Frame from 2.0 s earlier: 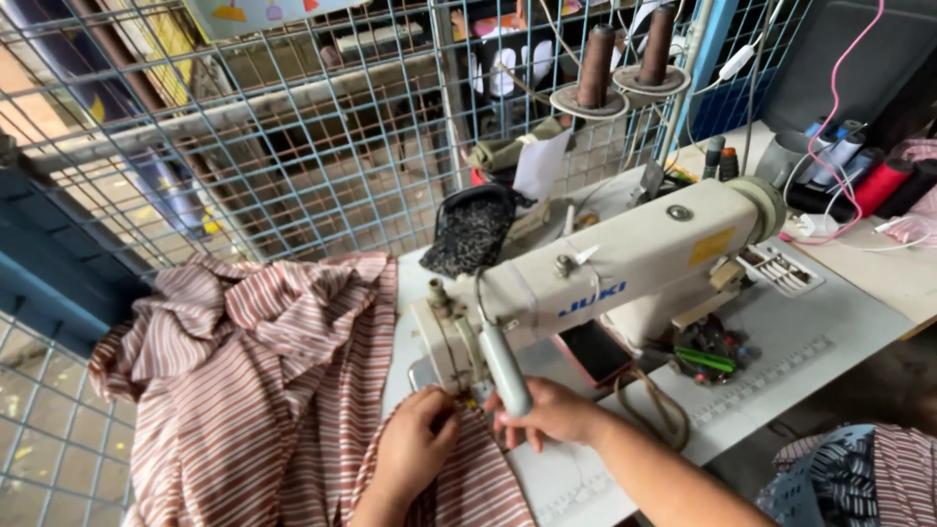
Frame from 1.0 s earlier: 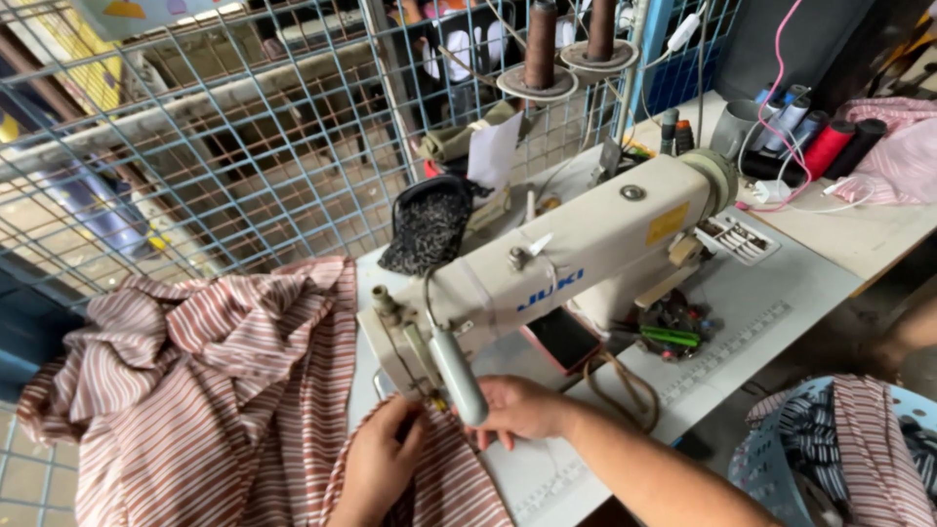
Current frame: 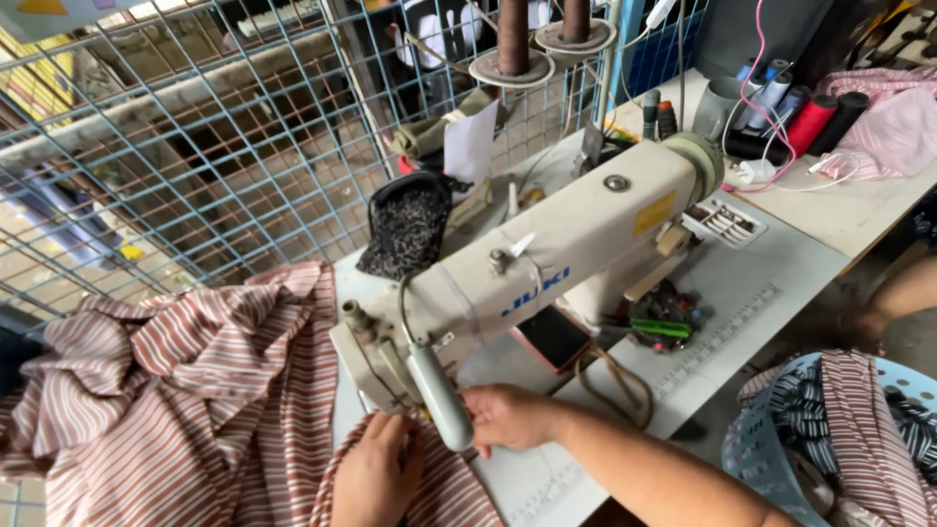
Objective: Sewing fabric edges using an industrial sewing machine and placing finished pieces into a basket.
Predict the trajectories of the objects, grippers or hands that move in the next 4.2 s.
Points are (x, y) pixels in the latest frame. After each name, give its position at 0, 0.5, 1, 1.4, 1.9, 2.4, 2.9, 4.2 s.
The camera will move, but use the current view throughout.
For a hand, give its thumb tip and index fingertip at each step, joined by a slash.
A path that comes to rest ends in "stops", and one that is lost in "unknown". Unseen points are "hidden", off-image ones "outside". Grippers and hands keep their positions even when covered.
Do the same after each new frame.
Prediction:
red-brown and white striped garment: (198, 417) (201, 412) (208, 399) (212, 392) (213, 395) (215, 397) (214, 409) outside
left hand: (418, 443)/(412, 434) (417, 446)/(413, 433) (414, 449)/(411, 431) (420, 445)/(410, 433) (415, 446)/(412, 436) (416, 441)/(410, 432) (415, 442)/(405, 436) (403, 422)/(393, 422)
right hand: (462, 440)/(446, 428) (458, 447)/(450, 433) (454, 443)/(455, 435) (454, 448)/(453, 434) (454, 448)/(451, 435) (465, 454)/(458, 439) outside (506, 425)/(509, 423)

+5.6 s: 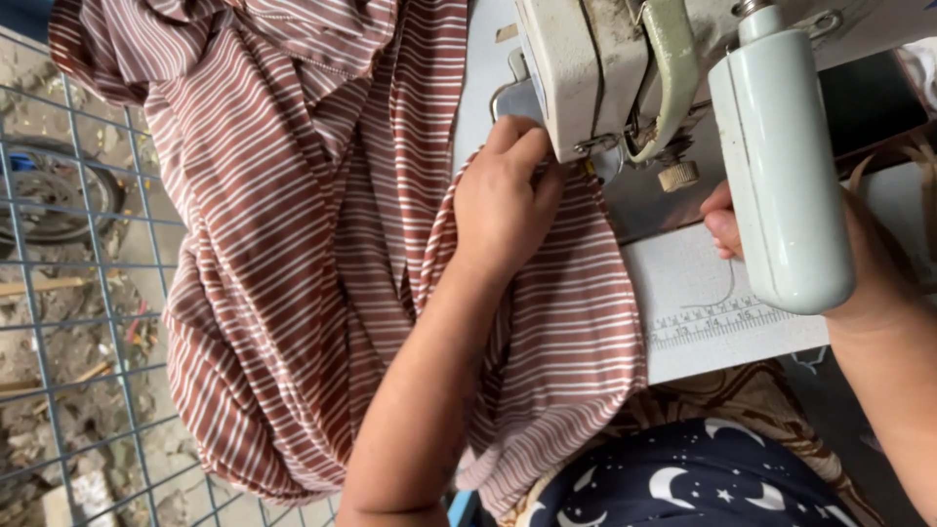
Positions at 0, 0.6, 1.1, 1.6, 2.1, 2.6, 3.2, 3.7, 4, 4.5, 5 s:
red-brown and white striped garment: (334, 234) (330, 244) (329, 248) stops

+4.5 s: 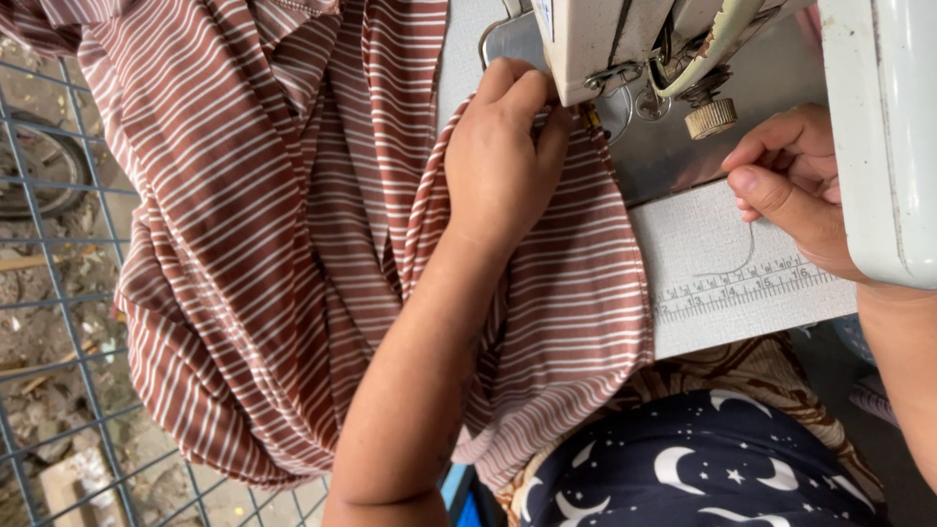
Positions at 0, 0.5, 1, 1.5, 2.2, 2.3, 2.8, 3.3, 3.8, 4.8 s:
left hand: (563, 113)/(549, 106) (564, 115)/(550, 108) (564, 116)/(551, 104) (572, 114)/(555, 108) (567, 112)/(552, 123) (571, 112)/(556, 114) (573, 109)/(573, 111) (565, 108)/(552, 125) (570, 102)/(560, 110) (573, 106)/(557, 119)
right hand: (741, 180)/(739, 166) (741, 181)/(740, 166) (740, 180)/(742, 167) (740, 179)/(740, 167) (745, 173)/(741, 163) (745, 175)/(742, 162) (747, 171)/(744, 158) (741, 167)/(741, 134) (742, 166)/(744, 152) (742, 170)/(741, 158)

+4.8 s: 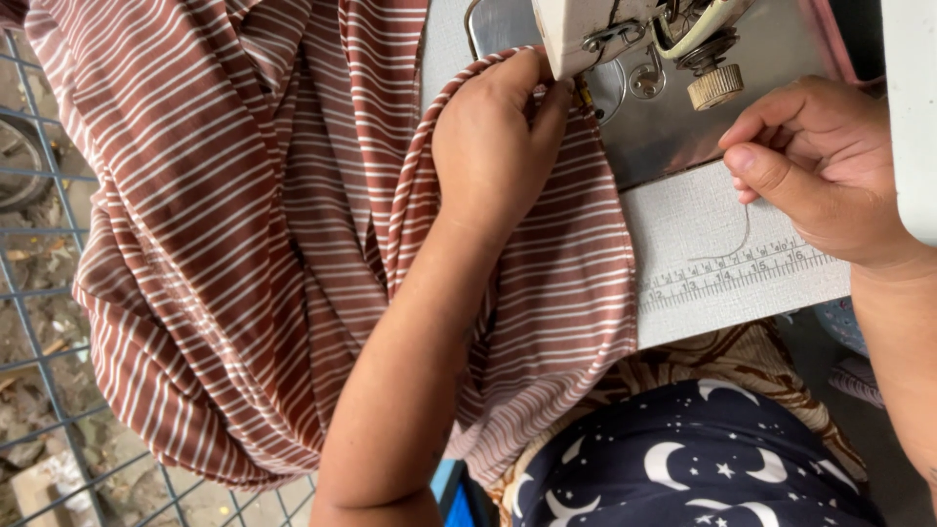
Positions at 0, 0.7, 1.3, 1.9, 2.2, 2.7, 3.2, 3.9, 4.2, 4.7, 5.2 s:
red-brown and white striped garment: (286, 212) (286, 226) (285, 214) (273, 89) outside outside outside (310, 268) (319, 262) (319, 260) (311, 226)
left hand: (561, 85)/(544, 100) (561, 88)/(546, 101) (569, 90)/(547, 99) (580, 98)/(548, 100) (564, 102)/(551, 93) (565, 125)/(551, 86) (536, 132)/(516, 91) (581, 224)/(575, 156) (605, 273)/(595, 232) (619, 288)/(609, 243) (618, 430)/(621, 399)
right hand: (734, 154)/(733, 141) (586, 82)/(600, 54) (606, 53)/(603, 39) (570, 84)/(599, 77) (634, 76)/(667, 100) outside (680, 19)/(695, 14) (759, 88)/(768, 90) (778, 125)/(788, 120) (806, 243)/(817, 228) (599, 208)/(625, 216)

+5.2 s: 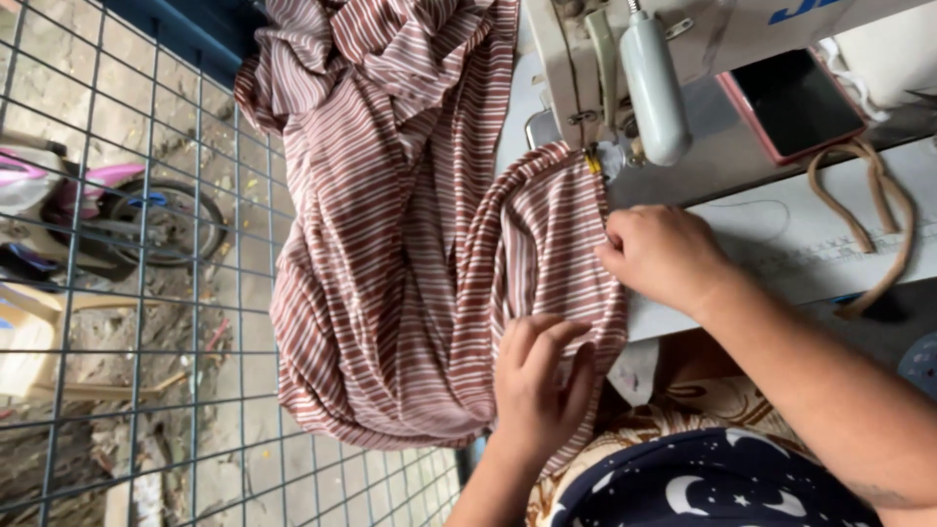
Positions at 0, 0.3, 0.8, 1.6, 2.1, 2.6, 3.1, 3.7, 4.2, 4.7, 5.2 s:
red-brown and white striped garment: (417, 227) (413, 233) (418, 225) (417, 216) (422, 219) (419, 224) (402, 164) (394, 110) (390, 111) stops
left hand: (586, 348)/(586, 323) (592, 290)/(593, 259) (610, 313)/(623, 289) (608, 312)/(628, 270) (609, 292)/(624, 249) (599, 281)/(614, 231) (605, 261)/(625, 211) (598, 234)/(614, 210) (604, 249)/(610, 208) (598, 264)/(607, 210) (597, 256)/(608, 207)
right hand: (604, 244)/(624, 253) (620, 310)/(609, 258) (658, 346)/(638, 278) (660, 351)/(637, 296) (654, 324)/(634, 268) (636, 286)/(618, 247) (642, 271)/(624, 220) (623, 275)/(613, 221) (629, 270)/(611, 216) stops

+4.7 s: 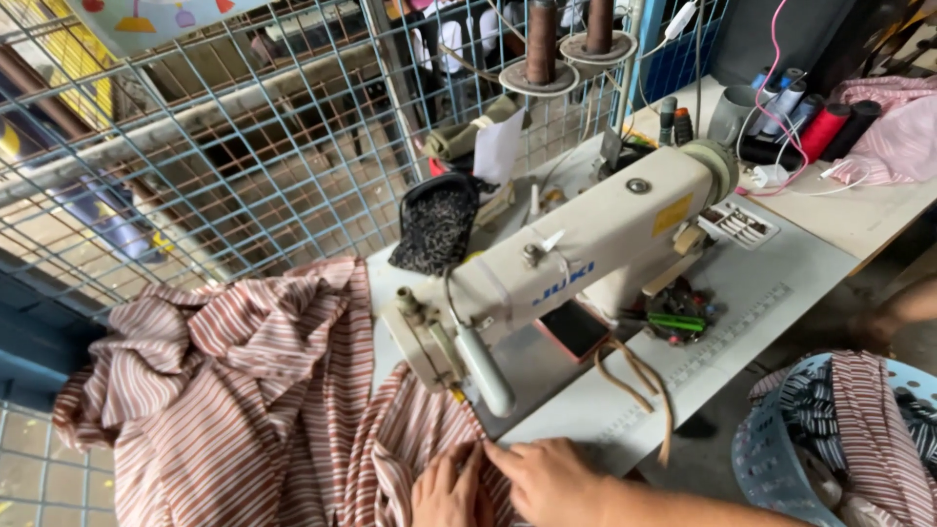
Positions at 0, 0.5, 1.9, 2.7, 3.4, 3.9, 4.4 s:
red-brown and white striped garment: (261, 407) (260, 403) (277, 389) (281, 382) (280, 386) (276, 389) (275, 394)
right hand: (512, 485)/(483, 441) (512, 483)/(483, 441) (494, 467)/(499, 467) (496, 494)/(489, 472) (497, 474)/(488, 482) (504, 493)/(493, 488) (506, 501)/(494, 491)

